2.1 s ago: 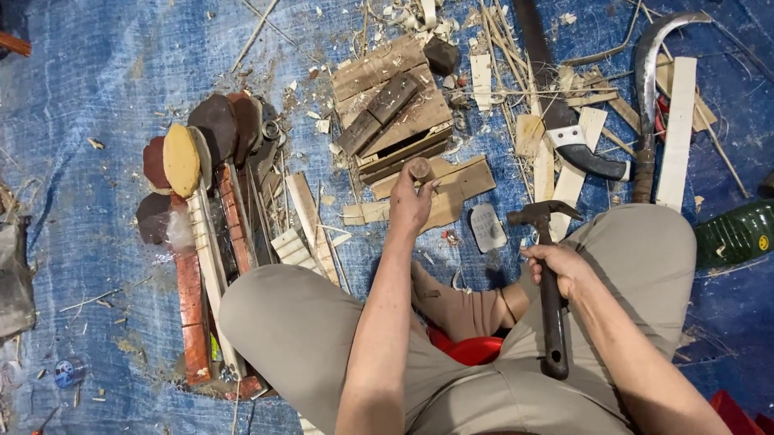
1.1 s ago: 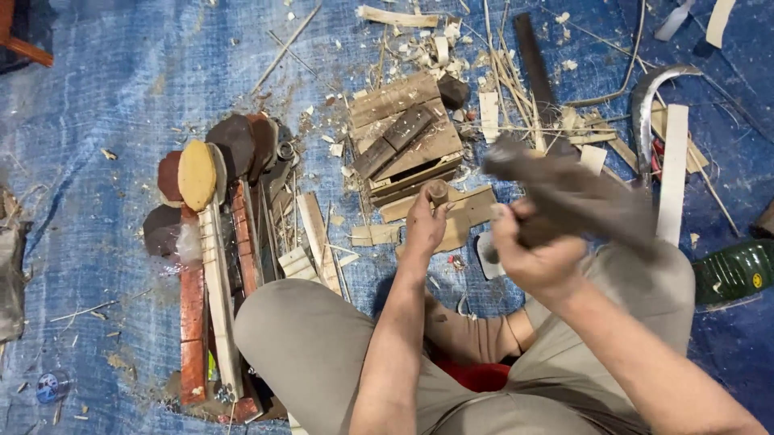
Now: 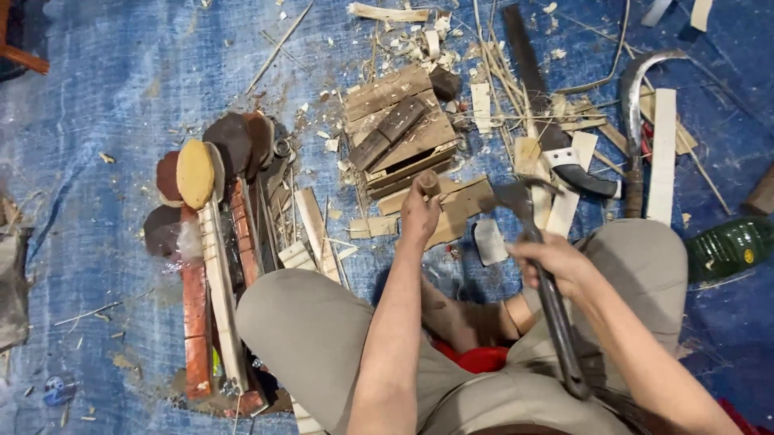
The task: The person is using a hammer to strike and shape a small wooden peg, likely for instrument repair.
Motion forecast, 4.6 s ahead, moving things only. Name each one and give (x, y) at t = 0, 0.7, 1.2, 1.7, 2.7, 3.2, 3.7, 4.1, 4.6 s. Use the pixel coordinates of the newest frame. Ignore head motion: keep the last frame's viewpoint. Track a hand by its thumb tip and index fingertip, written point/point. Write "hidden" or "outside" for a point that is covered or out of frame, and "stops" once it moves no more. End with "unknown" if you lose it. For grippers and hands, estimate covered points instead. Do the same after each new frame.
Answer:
claw hammer with dark handle: (541, 268) (550, 290) (550, 291) (547, 290) (547, 295) (545, 280) (492, 206) (576, 130) (501, 220)
left hand: (440, 196)/(427, 176) (432, 193)/(421, 174) (430, 194)/(420, 177) (436, 196)/(425, 177) (435, 196)/(426, 177) (446, 197)/(435, 177) (455, 199)/(443, 180) (449, 202)/(441, 183) (433, 191)/(427, 175)
right hand: (513, 250)/(520, 251) (526, 272)/(533, 273) (525, 273)/(531, 273) (524, 274)/(529, 274) (524, 275)/(528, 275) (522, 267)/(527, 265) (495, 209)/(499, 209) (515, 190)/(526, 170) (477, 215)/(485, 210)

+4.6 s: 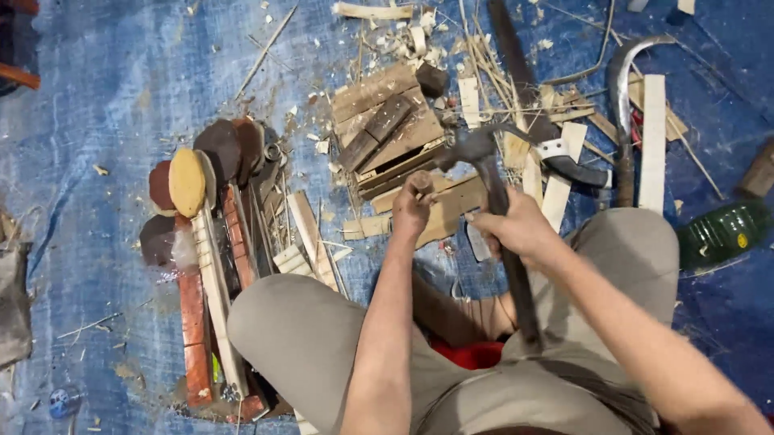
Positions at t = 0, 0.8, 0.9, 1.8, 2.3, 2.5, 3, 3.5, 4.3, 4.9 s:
claw hammer with dark handle: (502, 224) (552, 289) (550, 288) (549, 289) (548, 290) (548, 290) (536, 251) (480, 208) (558, 291) (556, 288)
chisel with round wooden handle: (420, 186) (418, 192) (417, 193) (422, 194) (429, 193) (426, 193) (436, 193) (437, 197) (427, 190) (430, 192)
left hand: (435, 193)/(429, 178) (436, 202)/(425, 184) (436, 202)/(425, 183) (439, 204)/(430, 183) (446, 205)/(437, 187) (444, 202)/(437, 185) (450, 203)/(445, 191) (453, 202)/(445, 191) (443, 196)/(435, 180) (446, 203)/(437, 183)
right hand: (477, 219)/(486, 214) (528, 266)/(536, 269) (527, 266)/(534, 268) (525, 270)/(531, 270) (524, 271)/(530, 271) (525, 272)/(530, 272) (510, 252)/(520, 250) (479, 225)/(490, 212) (536, 269)/(542, 273) (532, 270)/(538, 270)

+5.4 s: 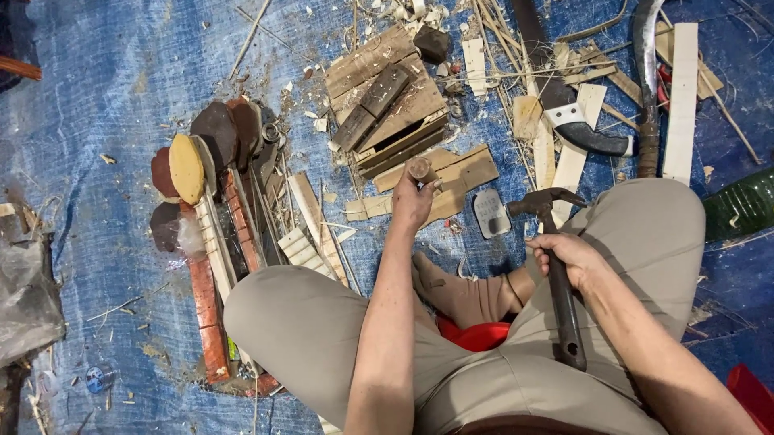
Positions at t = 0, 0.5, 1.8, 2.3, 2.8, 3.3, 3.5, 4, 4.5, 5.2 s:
claw hammer with dark handle: (556, 265) (548, 257) (536, 262) (513, 187) (475, 211) (466, 200) (492, 246) (566, 268) (556, 266) (604, 227)
chisel with round wooden handle: (418, 172) (422, 173) (418, 181) (426, 183) (428, 186) (424, 186) (421, 186) (414, 185) (417, 188) (438, 181)
left hand: (435, 185)/(425, 164) (439, 187)/(429, 171) (434, 189)/(424, 175) (441, 191)/(431, 180) (441, 190)/(434, 181) (439, 194)/(433, 183) (436, 191)/(430, 181) (433, 191)/(426, 185) (441, 198)/(431, 189) (444, 196)/(437, 174)
right hand: (531, 245)/(537, 244) (523, 239)/(529, 239) (512, 246)/(516, 247) (461, 226)/(481, 219) (460, 224)/(472, 201) (459, 221)/(473, 202) (462, 241)/(474, 235) (539, 251)/(546, 250) (530, 250)/(537, 249) (484, 238)/(516, 217)

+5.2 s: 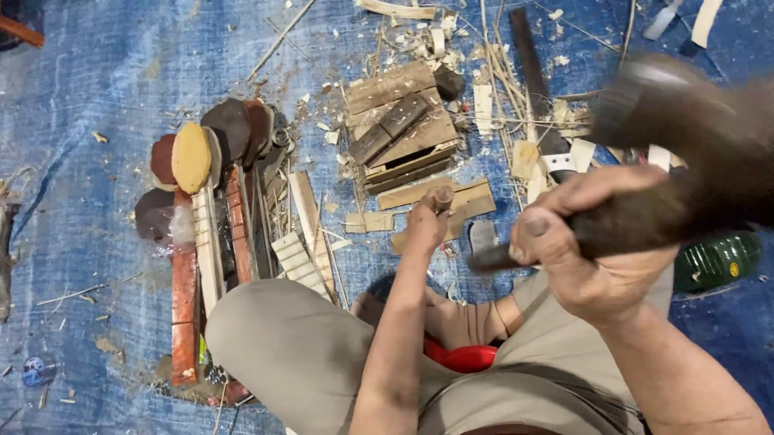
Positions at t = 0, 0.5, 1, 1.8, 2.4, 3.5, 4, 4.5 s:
claw hammer with dark handle: (635, 211) (518, 206) (498, 234) (545, 293) (543, 293) (504, 237) (484, 220) (538, 279)
chisel with round wooden handle: (441, 199) (444, 199) (432, 204) (419, 202) (424, 204) (442, 204) (438, 201) (424, 195)
left hand: (445, 214)/(441, 194) (454, 214)/(444, 210) (446, 214)/(439, 207) (437, 215)/(428, 200) (443, 219)/(436, 201) (452, 219)/(445, 212) (452, 216)/(442, 209) (441, 209)/(430, 201)
right hand: (526, 221)/(561, 200) (488, 225)/(501, 200) (480, 235)/(491, 227) (521, 278)/(527, 277) (519, 279)/(524, 278) (480, 240)/(492, 224) (484, 223)/(479, 196) (515, 269)/(522, 269)

